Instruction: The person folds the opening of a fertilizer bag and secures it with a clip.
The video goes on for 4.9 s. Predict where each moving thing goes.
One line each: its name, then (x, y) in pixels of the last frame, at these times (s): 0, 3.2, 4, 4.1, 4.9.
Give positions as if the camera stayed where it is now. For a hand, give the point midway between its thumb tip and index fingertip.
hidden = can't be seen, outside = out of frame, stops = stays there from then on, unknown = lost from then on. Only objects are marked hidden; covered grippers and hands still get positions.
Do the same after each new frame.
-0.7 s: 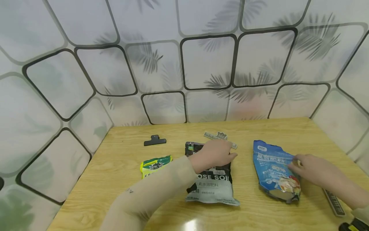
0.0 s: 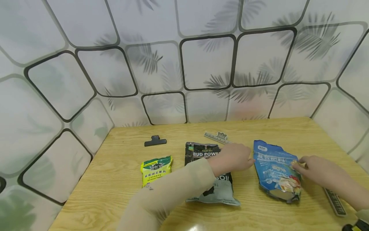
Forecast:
blue fertilizer bag: (277, 171) (280, 168) (279, 163) (279, 163) (279, 156)
left hand: (248, 163) (258, 159) (254, 152) (254, 152) (256, 146)

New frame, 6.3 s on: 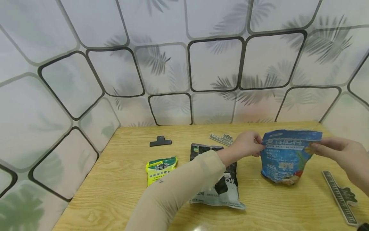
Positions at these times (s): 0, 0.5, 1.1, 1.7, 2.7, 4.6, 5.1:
left hand: (263, 147) (264, 147) (266, 145) (267, 141) (268, 138) (262, 137) (265, 139)
right hand: (309, 144) (307, 145) (310, 142) (311, 138) (311, 136) unknown

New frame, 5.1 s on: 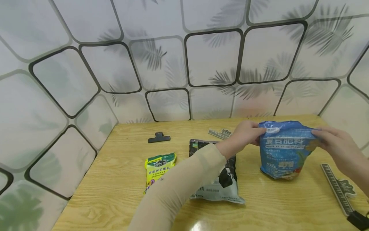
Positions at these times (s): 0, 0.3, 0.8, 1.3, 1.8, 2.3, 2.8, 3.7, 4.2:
left hand: (264, 133) (263, 135) (263, 134) (265, 135) (267, 143) (266, 143) stops

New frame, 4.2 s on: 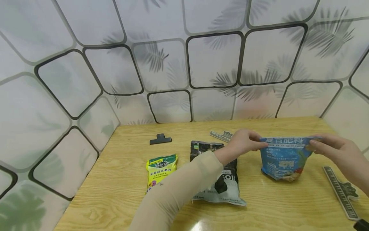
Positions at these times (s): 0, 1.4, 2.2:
right hand: (307, 141) (318, 147) (332, 154)

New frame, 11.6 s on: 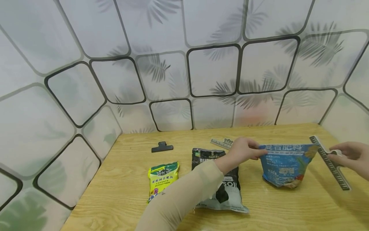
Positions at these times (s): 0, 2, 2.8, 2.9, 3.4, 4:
long silver metal clip: hidden hidden (308, 140) (305, 141) (297, 143) (293, 145)

